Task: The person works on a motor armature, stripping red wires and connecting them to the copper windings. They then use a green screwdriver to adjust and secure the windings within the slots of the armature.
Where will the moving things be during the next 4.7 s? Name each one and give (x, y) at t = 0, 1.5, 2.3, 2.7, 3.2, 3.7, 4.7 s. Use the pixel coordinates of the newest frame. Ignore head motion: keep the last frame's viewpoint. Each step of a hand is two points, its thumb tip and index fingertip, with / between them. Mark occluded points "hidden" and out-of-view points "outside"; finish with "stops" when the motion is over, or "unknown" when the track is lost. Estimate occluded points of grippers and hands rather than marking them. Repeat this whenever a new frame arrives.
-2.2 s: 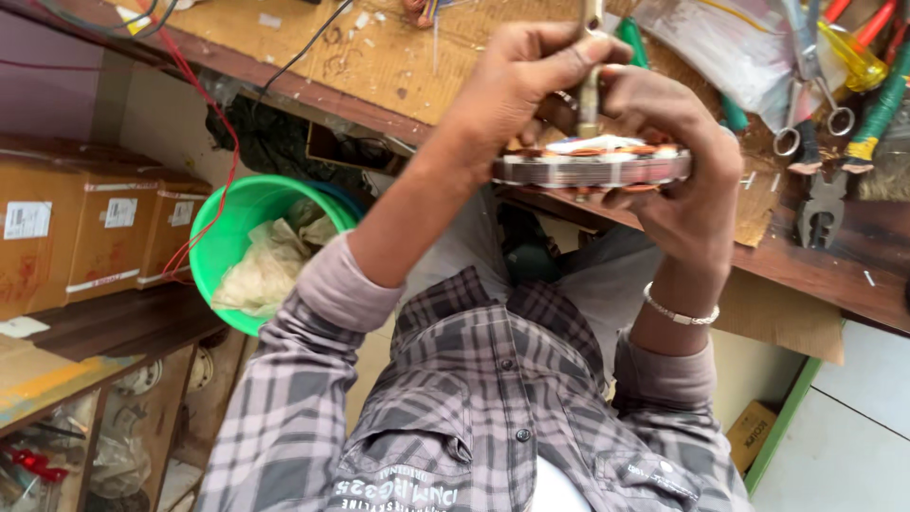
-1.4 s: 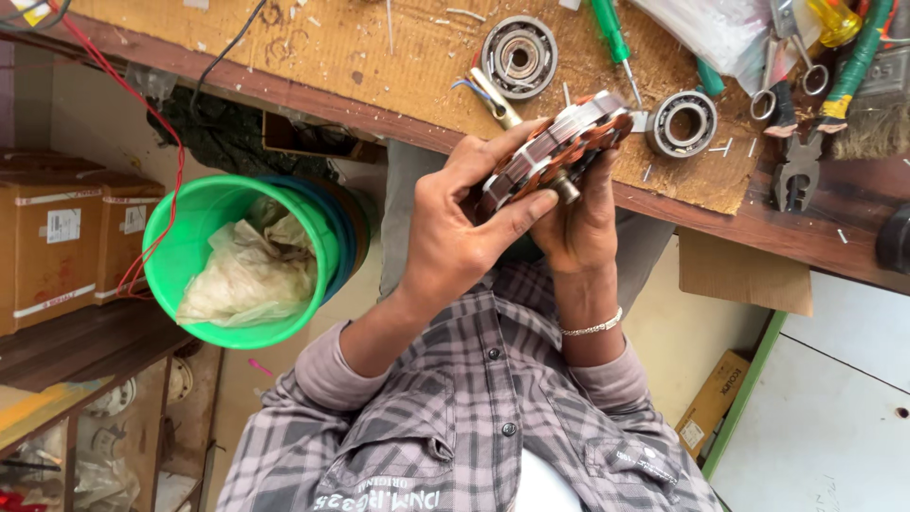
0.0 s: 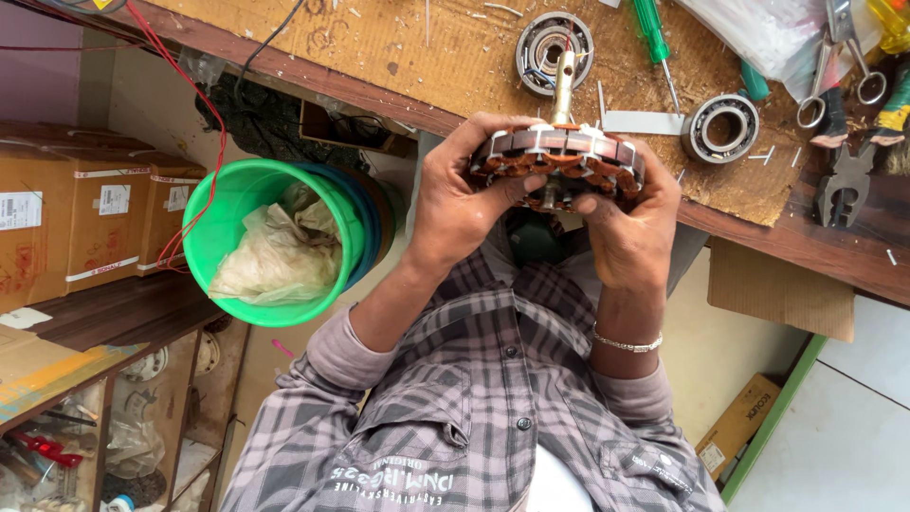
copper-wound motor armature with shaft: (556, 156) (564, 146) (572, 162) (572, 165) (597, 184) (594, 186) (583, 173)
left hand: (544, 181)/(533, 129) (550, 184)/(535, 111) (553, 183)/(550, 127) (557, 180)/(552, 124) (596, 208)/(597, 143) (587, 204)/(589, 148) (577, 199)/(580, 127)
right hand: (578, 196)/(598, 146) (586, 174)/(593, 132) (584, 188)/(613, 165) (580, 185)/(615, 163) (601, 197)/(595, 158) (604, 188)/(617, 166) (577, 188)/(608, 166)

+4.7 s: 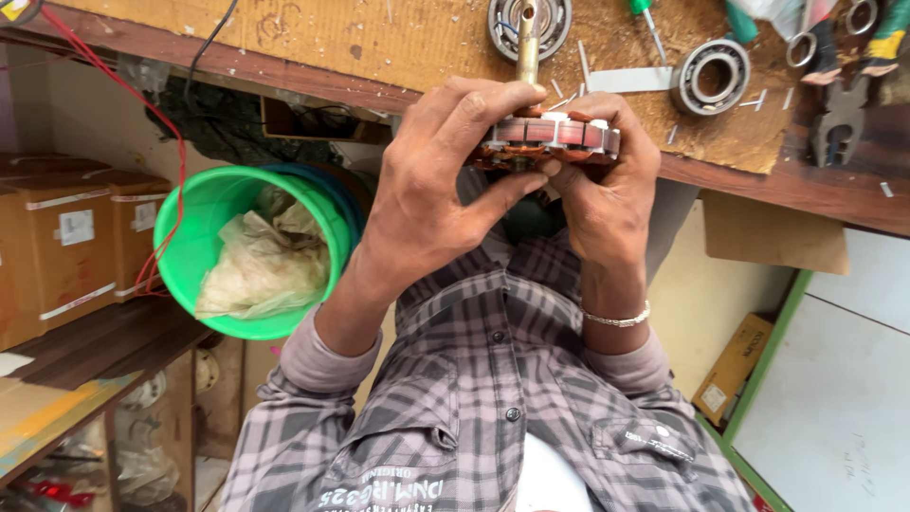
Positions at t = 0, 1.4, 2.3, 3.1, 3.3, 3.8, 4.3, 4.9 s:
copper-wound motor armature with shaft: (543, 142) (540, 118) (543, 119) (552, 104) (539, 118) (574, 110) (603, 97) (595, 117)
green-handled screwdriver: (643, 9) (643, 9) (643, 9) (643, 9) (643, 9) outside (847, 227) (726, 172)
left hand: (539, 173)/(529, 92) (500, 161)/(484, 88) (525, 157)/(509, 88) (526, 122)/(505, 61) (518, 146)/(509, 76) (563, 137)/(551, 71) (596, 130)/(591, 67) (595, 150)/(595, 85)
right hand: (541, 159)/(572, 131) (563, 157)/(564, 99) (560, 152)/(579, 115) (580, 154)/(643, 80) (567, 157)/(667, 67) outside (834, 194)/outside (674, 159)/(799, 125)

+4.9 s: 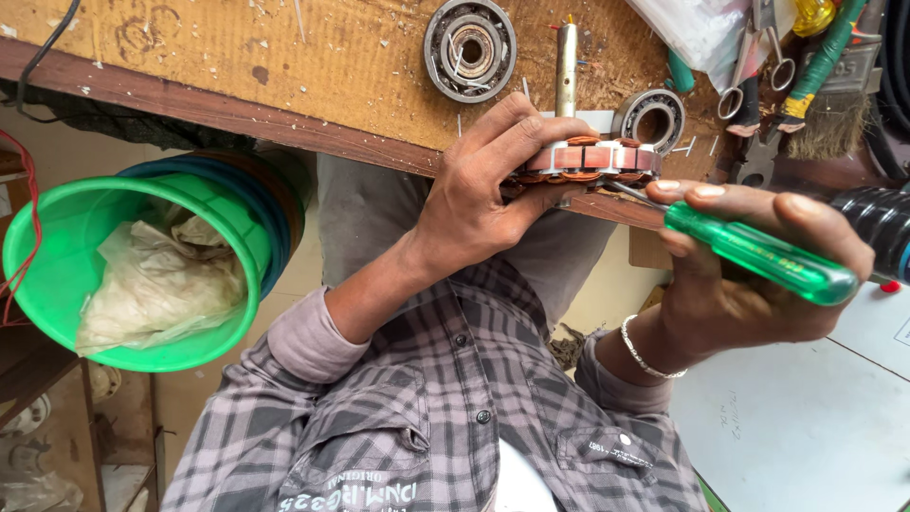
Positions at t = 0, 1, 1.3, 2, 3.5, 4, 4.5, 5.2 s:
copper-wound motor armature with shaft: (580, 161) (579, 151) (576, 154) (586, 153) (580, 146) (580, 138) (581, 158) (607, 209)
green-handled screwdriver: (718, 236) (762, 269) (821, 271) (762, 277) (734, 265) (741, 216) (760, 248) (765, 300)
left hand: (577, 193)/(583, 130) (579, 181)/(583, 116) (572, 185)/(580, 121) (576, 189)/(583, 118) (563, 174)/(559, 106) (558, 158)/(553, 93) (538, 107)/(564, 75) (586, 152)/(610, 134)
right hand: (668, 222)/(801, 203) (731, 268)/(790, 247) (828, 293)/(866, 261) (734, 276)/(773, 246) (709, 267)/(753, 248) (712, 215)/(742, 184) (737, 241)/(722, 196) (718, 271)/(755, 243)

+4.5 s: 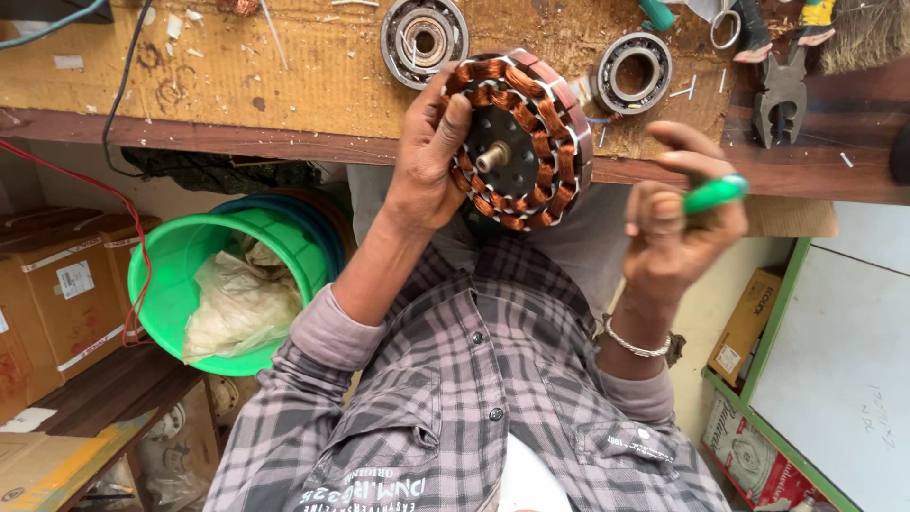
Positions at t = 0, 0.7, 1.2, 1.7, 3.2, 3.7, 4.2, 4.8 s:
copper-wound motor armature with shaft: (518, 142) (556, 186) (559, 222) (579, 229) (562, 211) (569, 213) (574, 214) (602, 214)
green-handled screwdriver: (704, 199) (727, 252) (661, 262) (699, 266) (672, 248) (669, 240) (679, 245) (699, 229)
left hand: (459, 103)/(491, 72) (518, 135)/(549, 116) (501, 144)/(546, 131) (493, 173)/(548, 140) (465, 176)/(524, 135) (510, 228)/(518, 148) (463, 230)/(528, 153) (557, 323)/(570, 177)
right hand: (671, 194)/(668, 155) (671, 229)/(713, 197) (607, 232)/(621, 207) (640, 231)/(661, 213) (619, 223)/(624, 201) (598, 212)/(620, 193) (607, 209)/(628, 190) (620, 206)/(644, 184)

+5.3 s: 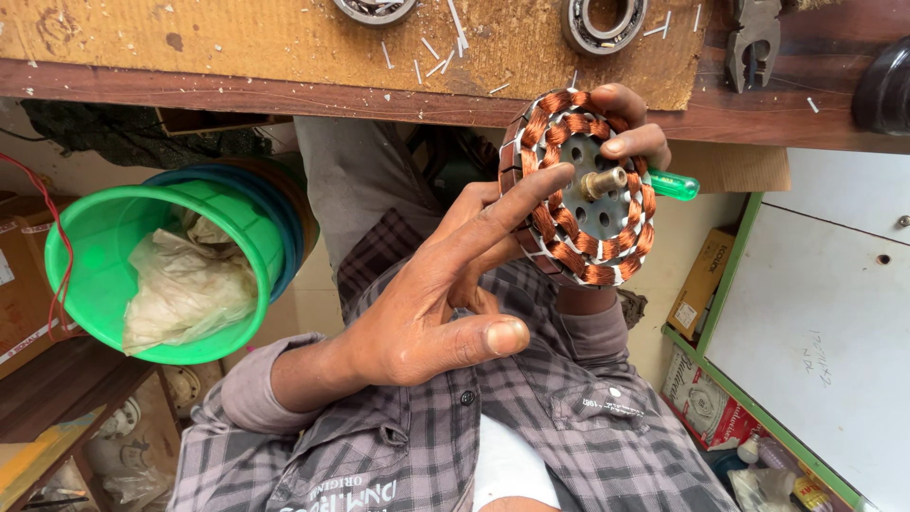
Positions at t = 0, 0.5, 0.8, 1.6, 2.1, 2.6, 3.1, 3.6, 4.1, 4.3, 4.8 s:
copper-wound motor armature with shaft: (579, 186) (568, 195) (566, 191) (450, 145) (402, 219) (442, 322) (402, 289) (424, 284) (423, 285) (423, 284) (413, 423)
green-handled screwdriver: (668, 185) (666, 191) (648, 171) (525, 189) (566, 197) (697, 203) (595, 291) (560, 297) (561, 321) (543, 323) (461, 396)
left hand: (528, 326)/(550, 167) (487, 335)/(487, 152) (506, 315)/(435, 149) (427, 229)/(376, 148) (400, 239)/(389, 187) (433, 356)/(439, 271) (416, 312)/(407, 261) (437, 312)/(424, 266) (431, 307)/(422, 269) (429, 306)/(419, 268) (415, 435)/(405, 411)
right hand: (597, 178)/(610, 141) (574, 178)/(603, 149) (566, 205)/(564, 144) (524, 185)/(463, 167) (527, 207)/(535, 176) (696, 239)/(692, 193) (594, 305)/(613, 240) (542, 303)/(578, 268) (532, 316)/(565, 293) (514, 315)/(546, 288) (448, 414)/(441, 400)

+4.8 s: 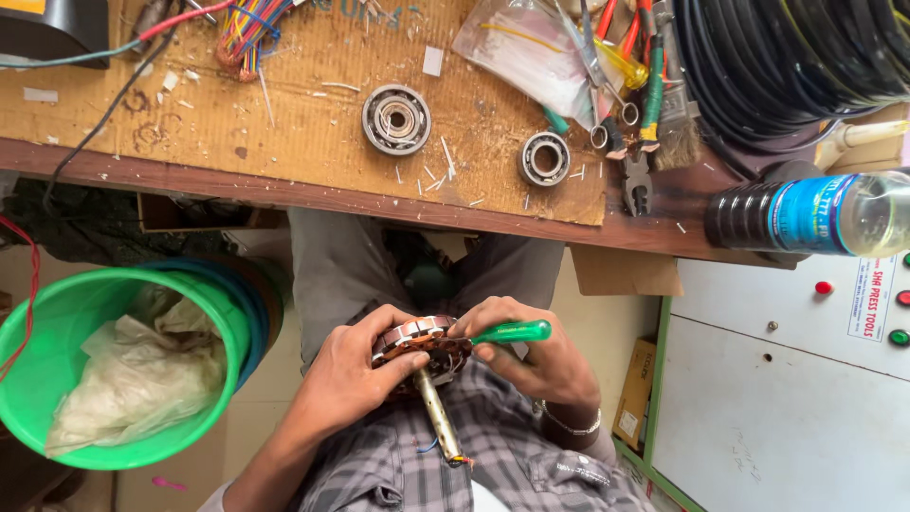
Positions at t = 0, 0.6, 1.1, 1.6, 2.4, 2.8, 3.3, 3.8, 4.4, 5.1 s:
copper-wound motor armature with shaft: (421, 346) (503, 196) (540, 187) (541, 194) (541, 195) (548, 192) (548, 192) (555, 190) (548, 181) (580, 167)
green-handled screwdriver: (498, 334) (664, 229) (705, 279) (688, 275) (699, 294) (667, 281) (669, 263) (672, 245) (836, 287) (708, 127)
left hand: (422, 360)/(414, 330) (503, 229)/(497, 176) (545, 224)/(539, 168) (550, 225)/(545, 173) (553, 221)/(542, 171) (557, 220)/(542, 174) (546, 223)/(544, 170) (540, 219)/(545, 168) (528, 214)/(543, 159) (567, 208)/(594, 119)
right hand: (476, 349)/(473, 331) (588, 246)/(608, 207) (627, 277)/(652, 239) (624, 248)/(658, 222) (636, 284)/(675, 249) (601, 255)/(635, 230) (599, 245)/(630, 221) (584, 227)/(624, 206) (852, 329)/(842, 259) (750, 134)/(703, 110)

